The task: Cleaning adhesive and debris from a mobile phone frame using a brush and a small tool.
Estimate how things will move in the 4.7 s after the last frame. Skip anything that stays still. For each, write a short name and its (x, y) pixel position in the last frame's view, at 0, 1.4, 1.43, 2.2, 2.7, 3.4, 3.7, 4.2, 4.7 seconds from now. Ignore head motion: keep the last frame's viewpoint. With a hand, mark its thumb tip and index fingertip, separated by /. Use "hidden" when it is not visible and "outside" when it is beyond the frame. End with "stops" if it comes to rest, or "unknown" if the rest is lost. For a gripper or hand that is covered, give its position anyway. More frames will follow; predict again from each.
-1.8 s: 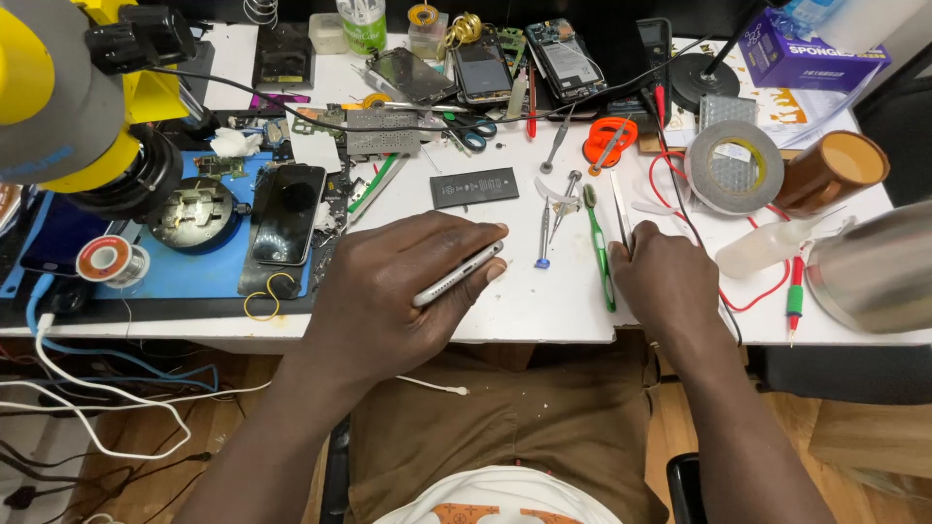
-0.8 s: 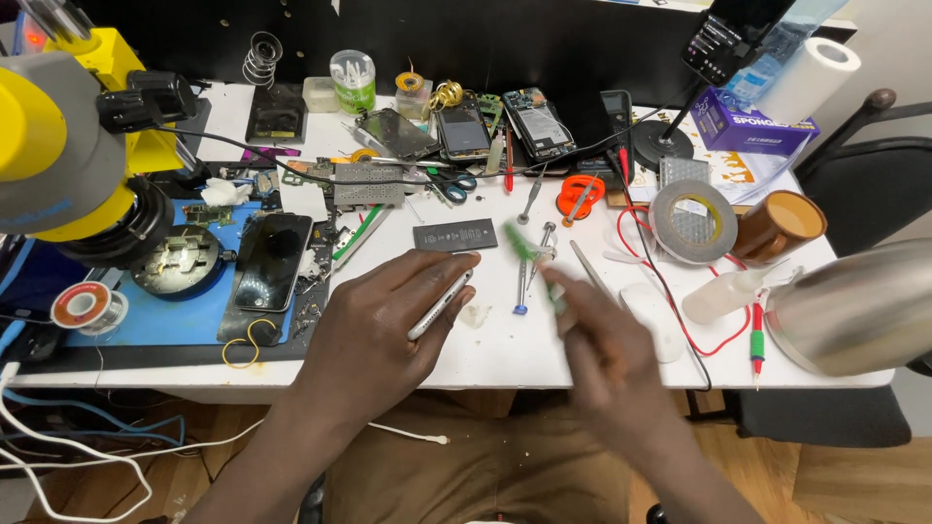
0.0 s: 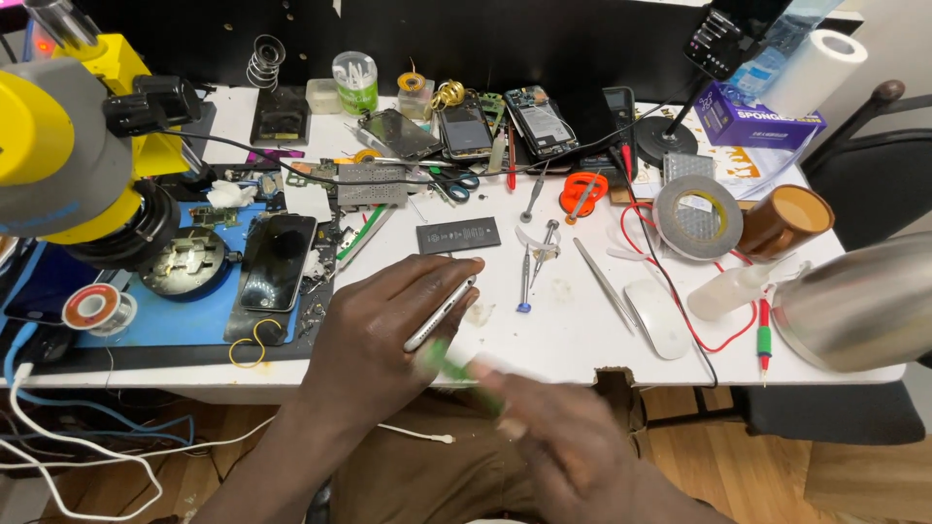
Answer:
silver smartphone with black screen: (440, 313) (431, 325) (430, 327) (442, 323) (430, 319) (428, 320) (411, 328) (416, 343) (419, 338)
green toothbrush: (478, 387) (494, 360) (483, 350) (470, 370) (447, 393) (440, 410) (492, 400) (457, 382) (507, 350)
left hand: (464, 294)/(480, 267) (454, 314)/(472, 282) (456, 313)/(474, 282) (469, 308)/(483, 279) (457, 302)/(473, 275) (463, 301)/(472, 278) (452, 304)/(456, 282) (453, 321)/(459, 293) (458, 314)/(462, 286)
right hand: (518, 427)/(488, 380) (519, 406)/(511, 352) (512, 408)/(499, 356) (511, 418)/(480, 374) (510, 427)/(460, 388) (498, 472)/(458, 410) (521, 436)/(506, 390) (517, 419)/(472, 386) (532, 394)/(521, 348)

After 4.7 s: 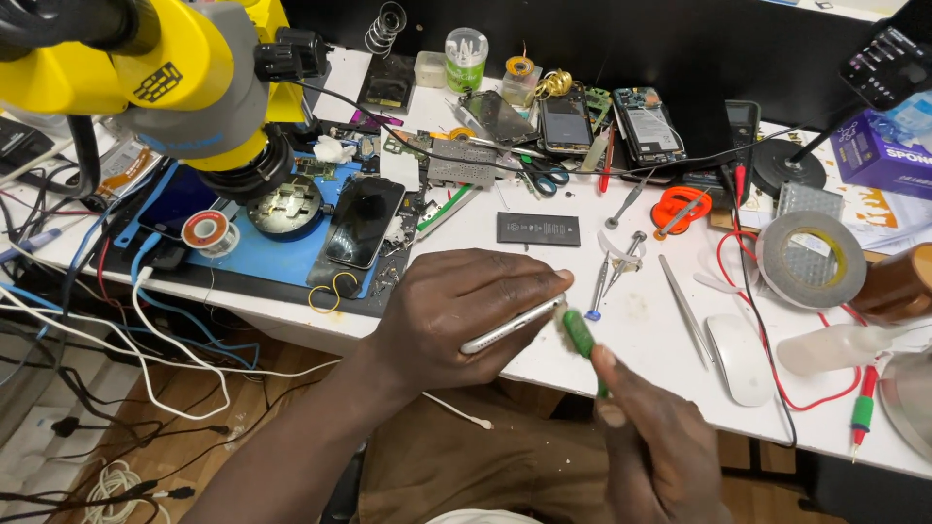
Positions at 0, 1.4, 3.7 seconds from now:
silver smartphone with black screen: (513, 325) (529, 312) (529, 308)
green toothbrush: (591, 357) (539, 351) (600, 338)
right hand: (608, 407)/(606, 358) (572, 405)/(553, 356) (591, 397)/(601, 327)

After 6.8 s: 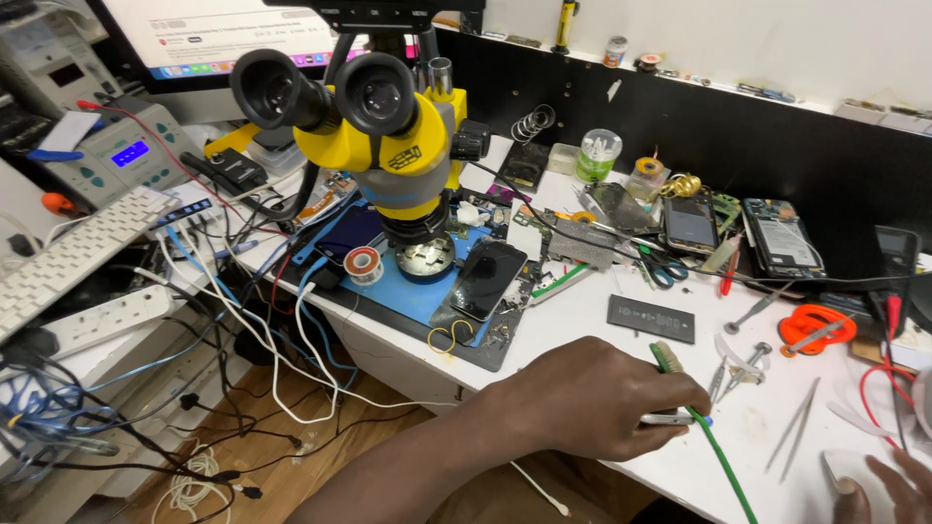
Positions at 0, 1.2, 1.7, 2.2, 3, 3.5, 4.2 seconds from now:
silver smartphone with black screen: (666, 419) hidden (532, 405) (651, 388) (639, 357) (648, 358) (656, 358)
green toothbrush: (705, 429) (741, 454) (693, 449) (776, 352) (603, 392) (634, 369) (621, 385)
white computer mouse: (859, 483) (875, 506) stops
right hand: (856, 488)/(862, 461) (743, 475)/(731, 446) (700, 470)/(693, 433) (759, 375)/(797, 308) (635, 447)/(640, 388) (654, 455)/(667, 397) (653, 438)/(660, 377)

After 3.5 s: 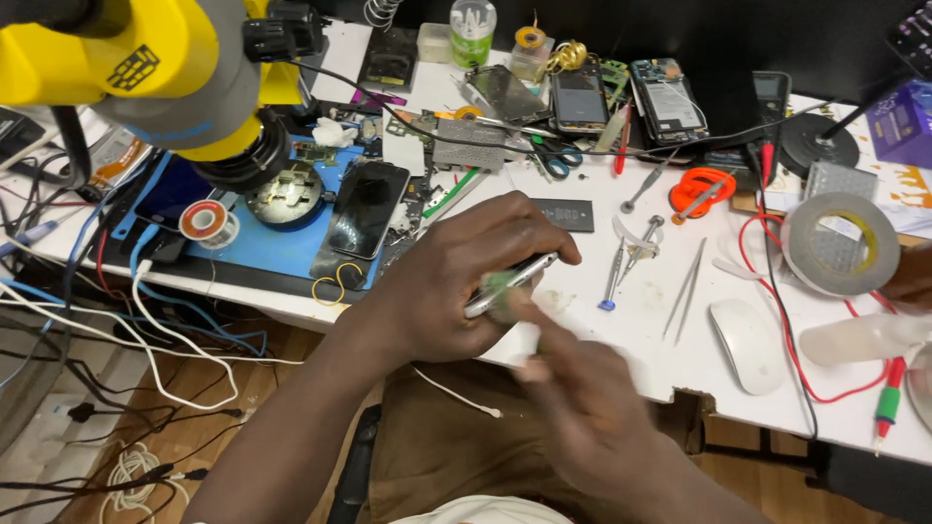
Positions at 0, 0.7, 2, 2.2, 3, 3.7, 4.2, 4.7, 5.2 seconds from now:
silver smartphone with black screen: (517, 282) (527, 279) (523, 286) (523, 288) (511, 285) (513, 293) (509, 293) (513, 294) (500, 290)
green toothbrush: (510, 294) (494, 318) (533, 323) (476, 335) (491, 318) (556, 335) (550, 337) (523, 346) (557, 315)
left hand: (527, 276)/(571, 260) (543, 271)/(587, 264) (528, 287)/(582, 266) (543, 281)/(584, 269) (516, 287)/(572, 268) (535, 295)/(570, 252) (534, 298)/(561, 230) (538, 294)/(561, 240) (526, 290)/(556, 224)
right hand: (540, 381)/(545, 318) (537, 364)/(532, 303) (538, 358)/(544, 284) (529, 389)/(507, 350) (512, 384)/(506, 317) (549, 365)/(546, 294) (539, 374)/(552, 306) (529, 383)/(529, 307) (551, 341)/(564, 268)

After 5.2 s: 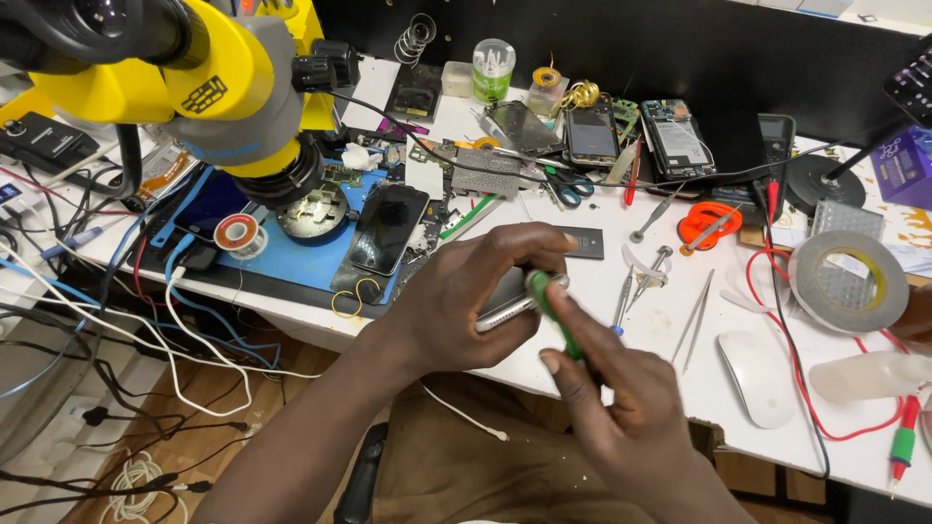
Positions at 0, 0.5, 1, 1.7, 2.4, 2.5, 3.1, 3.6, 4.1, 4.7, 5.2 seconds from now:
silver smartphone with black screen: (513, 304) (518, 300) (529, 302) (519, 282) (523, 286) (521, 285) (534, 292) (536, 299) (546, 281) (559, 260) (568, 289)
green toothbrush: (565, 332) (589, 324) (480, 355) (530, 368) (545, 362) (504, 357) (541, 352) (498, 384) (567, 294) (545, 292) (545, 292)
left hand: (537, 306)/(565, 245) (550, 304)/(564, 243) (538, 309)/(570, 242) (540, 283)/(554, 208) (538, 288)/(557, 215) (542, 289)/(559, 217) (547, 302)/(570, 227) (547, 314)/(573, 232) outside (528, 266)/(550, 202) (531, 327)/(583, 275)
right hand: (559, 356)/(573, 287) (574, 353)/(587, 285) (525, 407)/(516, 338) (525, 396)/(519, 329) (527, 400)/(530, 329) (524, 392)/(519, 322) (540, 390)/(536, 315) (533, 413)/(527, 343) (565, 306)/(564, 254) (616, 300)/(633, 247) (673, 330)/(686, 319)

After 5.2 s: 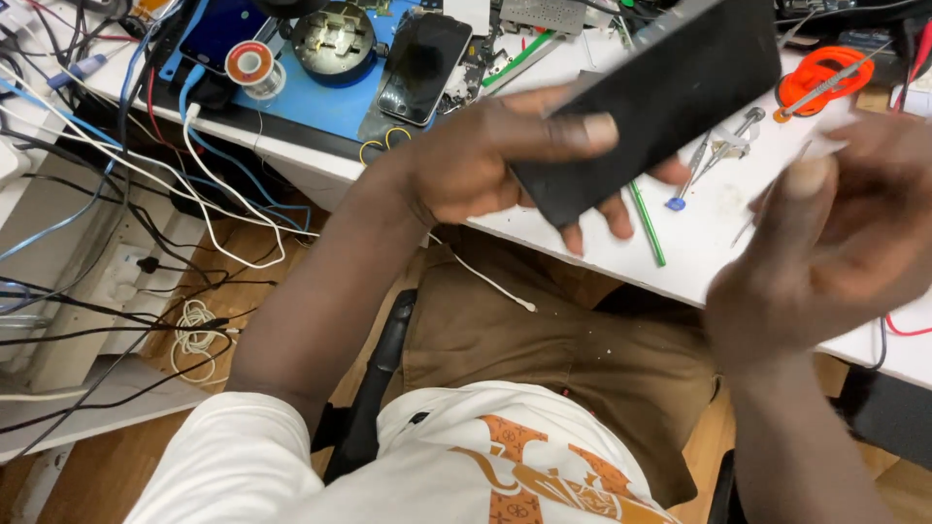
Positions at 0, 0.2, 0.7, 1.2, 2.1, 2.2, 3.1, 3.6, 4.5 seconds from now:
silver smartphone with black screen: (652, 105) (579, 31) outside outside outside outside outside outside (616, 53)
white charging cable: (484, 277) (463, 267) (438, 234) (472, 259) (481, 248) (483, 248) (486, 245) (497, 245) (501, 247)
left hand: (602, 142)/(668, 100) (555, 36)/(583, 14) (551, 20)/outside outside outside outside (572, 8)/outside (606, 42)/outside (594, 83)/(609, 27)
right hand: (779, 170)/(799, 159) (507, 313)/(511, 305) (477, 290)/(465, 296) (554, 127)/(504, 160) (555, 134)/(518, 190) (556, 133)/(519, 190) (560, 135)/(533, 200) (583, 132)/(573, 206) (600, 136)/(578, 134)

